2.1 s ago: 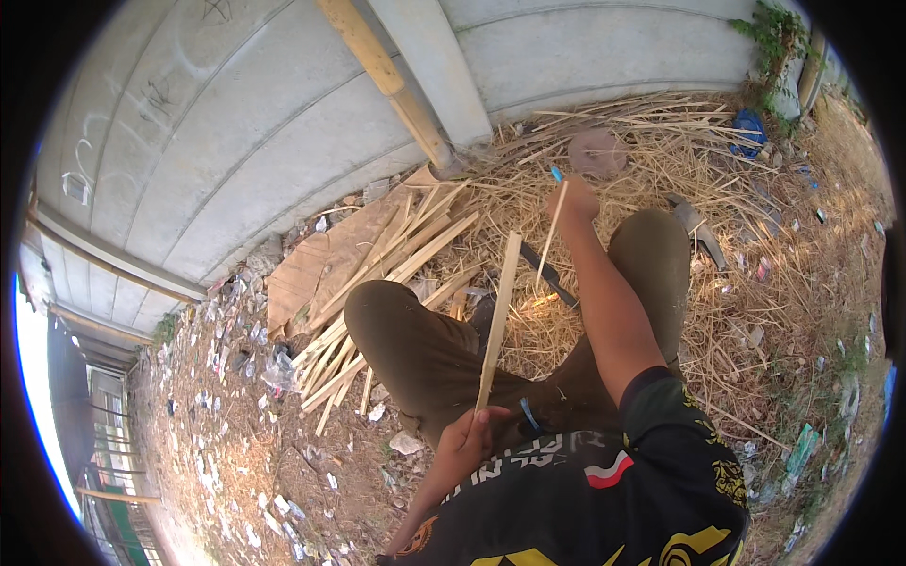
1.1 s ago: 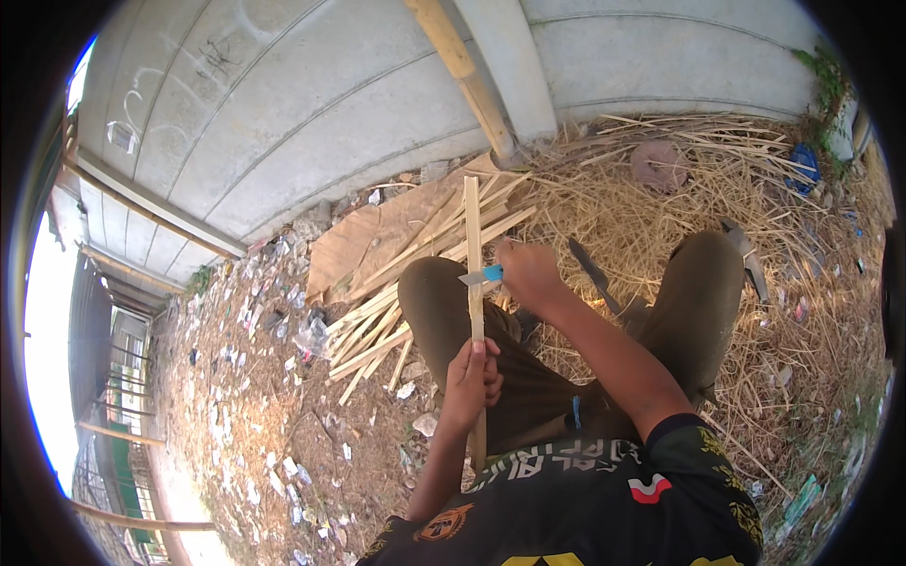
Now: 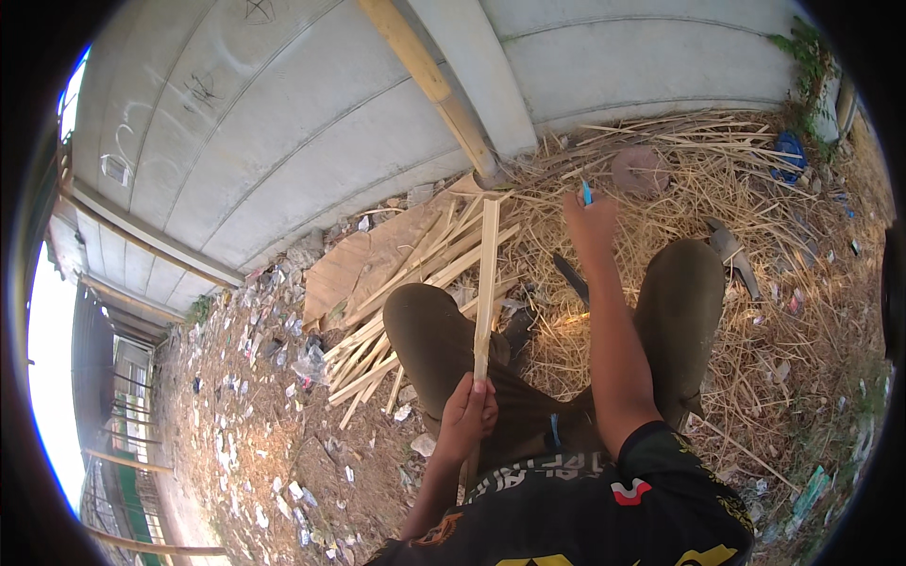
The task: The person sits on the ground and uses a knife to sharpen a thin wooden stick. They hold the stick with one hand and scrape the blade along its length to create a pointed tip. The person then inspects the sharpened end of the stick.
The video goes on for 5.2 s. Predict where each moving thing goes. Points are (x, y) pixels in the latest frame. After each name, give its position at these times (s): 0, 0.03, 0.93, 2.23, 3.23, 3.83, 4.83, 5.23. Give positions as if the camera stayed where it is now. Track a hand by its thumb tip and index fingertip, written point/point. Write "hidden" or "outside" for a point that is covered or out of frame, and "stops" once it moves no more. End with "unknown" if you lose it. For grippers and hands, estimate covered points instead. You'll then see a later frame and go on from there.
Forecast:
flat bamboo stick: (481, 340) (482, 339) (482, 344) (486, 347) (499, 333) (498, 318) stops
blue utility knife: (586, 195) (585, 193) (499, 328) (510, 304) (539, 259) (548, 236) (527, 277) (531, 253)
left hand: (479, 379)/(491, 391) (480, 378)/(492, 391) (480, 373)/(494, 384) (486, 374)/(495, 388) (488, 399)/(496, 416) (485, 414)/(492, 433) stops
right hand: (570, 195)/(580, 215) (568, 195)/(577, 215) (499, 330)/(506, 319) (511, 317)/(523, 312) (505, 255)/(511, 271) (533, 248)/(553, 255) (526, 287)/(538, 287) (529, 268)/(538, 269)

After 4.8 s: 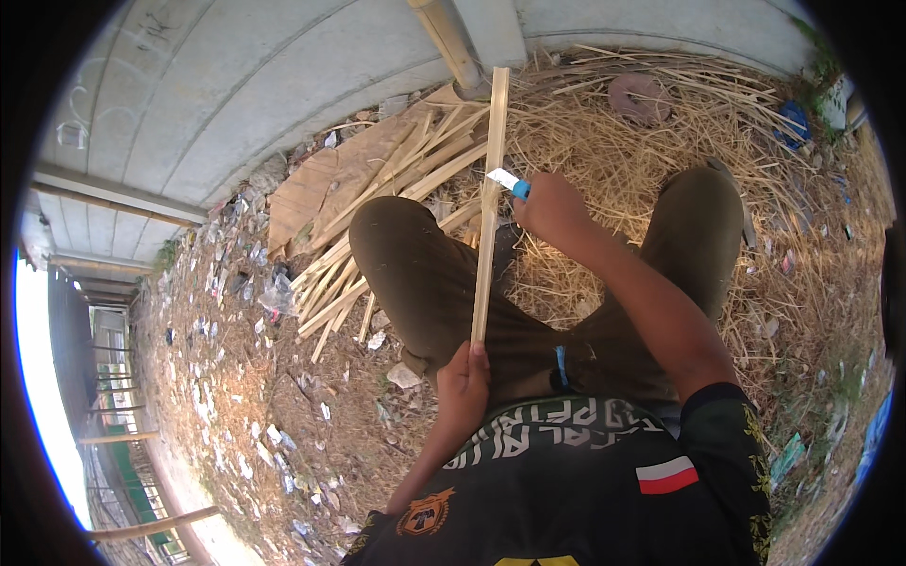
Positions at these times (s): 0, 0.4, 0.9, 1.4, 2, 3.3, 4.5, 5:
flat bamboo stick: (487, 243) (486, 236) (489, 234) (484, 238) (468, 244) (477, 251) (487, 262) (491, 256)
blue utility knife: (521, 188) (527, 162) (523, 162) (510, 189) (484, 241) (501, 189) (513, 193) (521, 159)
right hand: (520, 200)/(533, 201) (523, 178)/(534, 181) (516, 179)/(527, 185) (508, 203)/(521, 208) (492, 242)/(502, 241) (502, 198)/(514, 202) (523, 212)/(531, 208) (528, 184)/(538, 179)

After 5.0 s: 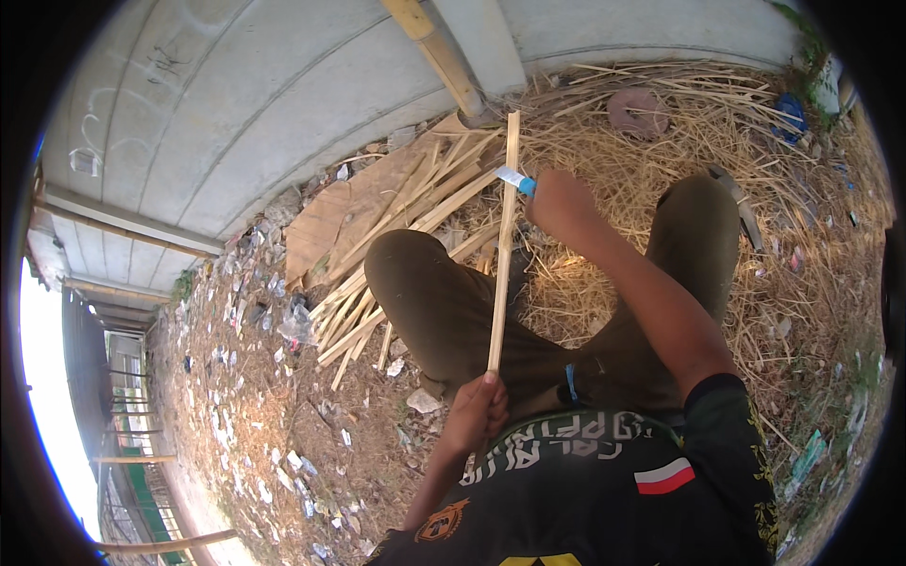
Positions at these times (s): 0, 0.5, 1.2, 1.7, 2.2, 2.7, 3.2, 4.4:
blue utility knife: (527, 185) (530, 175) (514, 246) (531, 194) (514, 248) (523, 223) (536, 191) (541, 187)
left hand: (489, 370)/(493, 399) (490, 371)/(496, 399) (492, 369)/(497, 396) (496, 369)/(504, 395) (494, 366)/(501, 394) (495, 366)/(502, 393) (498, 369)/(506, 396) (505, 378)/(505, 376)
right hand: (535, 209)/(544, 204) (538, 202)/(544, 198) (530, 259)/(536, 250) (539, 219)/(546, 215) (520, 260)/(529, 256) (520, 243)/(533, 241) (528, 207)/(541, 212) (535, 203)/(550, 206)

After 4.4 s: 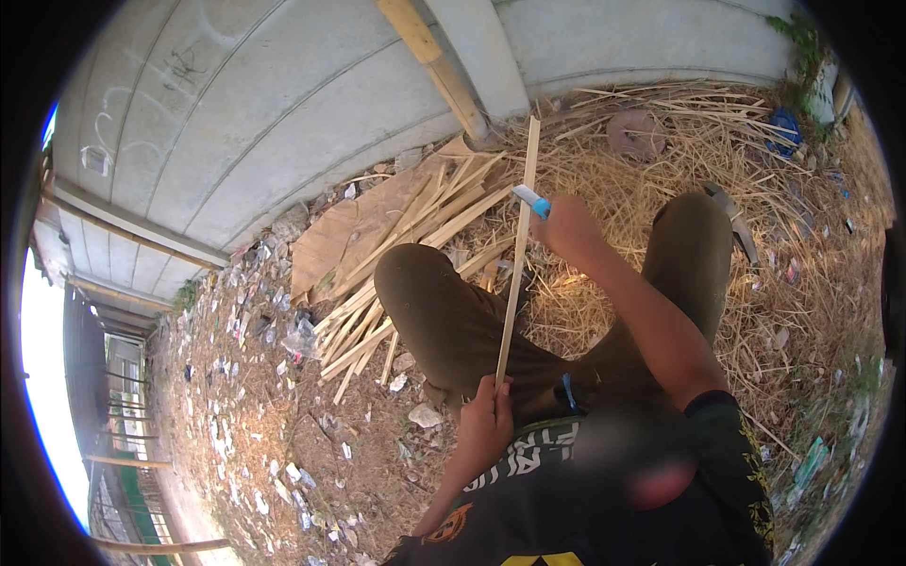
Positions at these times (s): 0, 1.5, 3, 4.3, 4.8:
flat bamboo stick: (514, 290) (516, 303) (520, 297) (491, 289) (518, 268)
blue utility knife: (541, 207) (537, 246) (540, 231) (564, 238) (579, 307)
left hand: (506, 387)/(505, 386) (509, 386)/(506, 390) (509, 382)/(510, 387) (492, 372)/(509, 379) (501, 377)/(517, 388)
right hand: (535, 222)/(549, 225) (548, 269)/(555, 265) (549, 247)/(558, 248) (556, 246)/(567, 253) (578, 282)/(588, 274)

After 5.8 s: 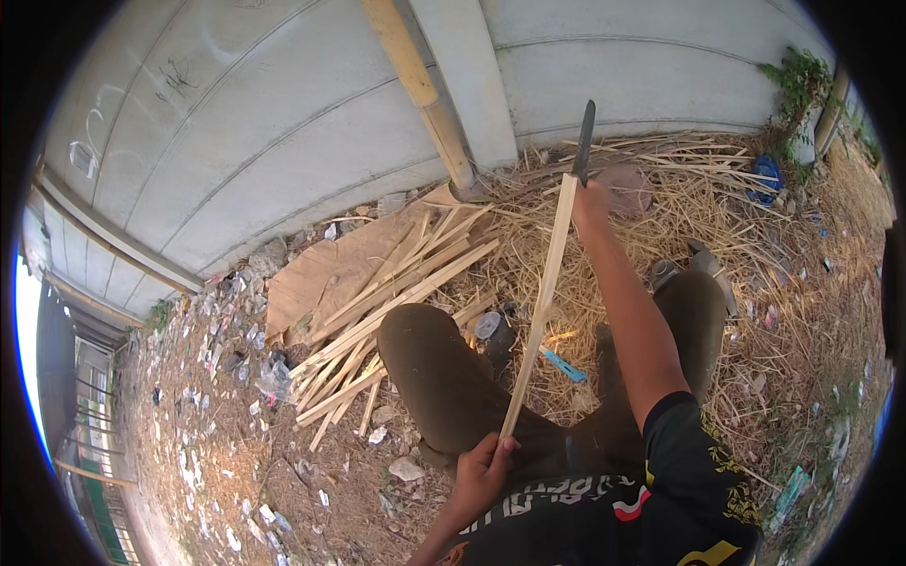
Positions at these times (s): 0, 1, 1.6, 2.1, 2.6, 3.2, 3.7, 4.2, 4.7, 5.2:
flat bamboo stick: (535, 337) (600, 398) (596, 401) (585, 413) stops
large black knife: (583, 158) (680, 354) (681, 357) (727, 357) (717, 364) (687, 357) (683, 303) (674, 310) (695, 290) (667, 315)
left hand: (512, 441)/(517, 448) (572, 433)/(561, 435) (573, 432)/(560, 437) (572, 435)/(562, 437) (570, 436)/(559, 438) stops
right hand: (577, 179)/(575, 198) (685, 394)/(687, 407) (697, 398)/(702, 409) (712, 405)/(712, 409) (707, 415)/(706, 416) (696, 397)/(700, 407) (691, 345)/(692, 359) (697, 332)/(703, 362) (706, 319)/(711, 350) (692, 333)/(698, 363)

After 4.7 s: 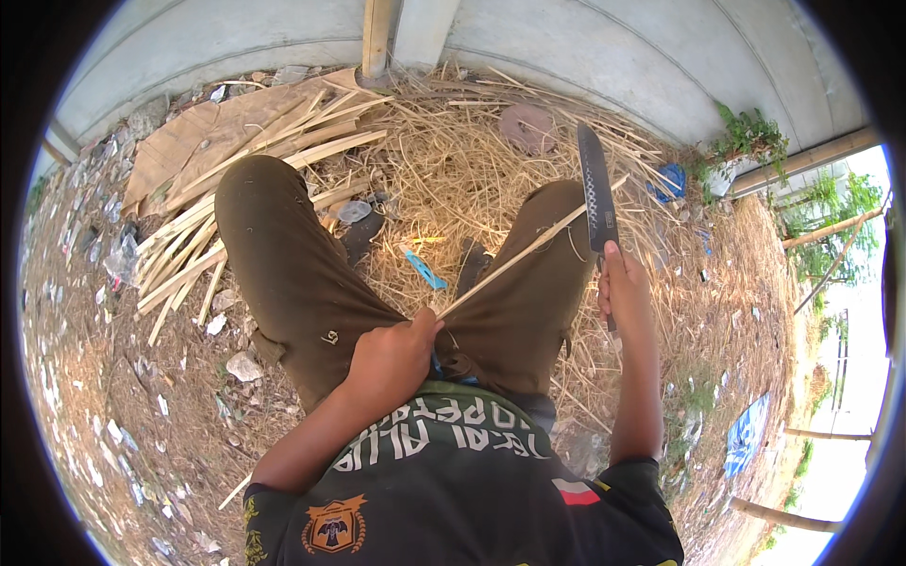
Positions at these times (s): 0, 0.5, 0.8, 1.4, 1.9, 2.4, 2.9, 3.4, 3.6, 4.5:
flat bamboo stick: (453, 307) (453, 306) (452, 305) (450, 307) (449, 304) (446, 307) (441, 307) (440, 310) (438, 309) (389, 303)
large black knife: (600, 219) (566, 232) (563, 228) (594, 222) (566, 235) (591, 240) (560, 249) (577, 247) (695, 255) (584, 248)
left hand: (438, 331)/(419, 338) (436, 330)/(421, 336) (438, 328)/(421, 334) (437, 329)/(419, 337) (438, 327)/(417, 336) (439, 327)/(418, 334) (435, 324)/(414, 331) (435, 326)/(414, 335) (435, 326)/(414, 333) (388, 302)/(370, 307)
right hand: (606, 247)/(604, 280) (590, 255)/(589, 289) (597, 246)/(593, 279) (615, 256)/(603, 283) (584, 272)/(577, 298) (614, 279)/(603, 300) (564, 287)/(568, 315) (592, 285)/(590, 308) (649, 275)/(634, 292) (569, 295)/(566, 313)

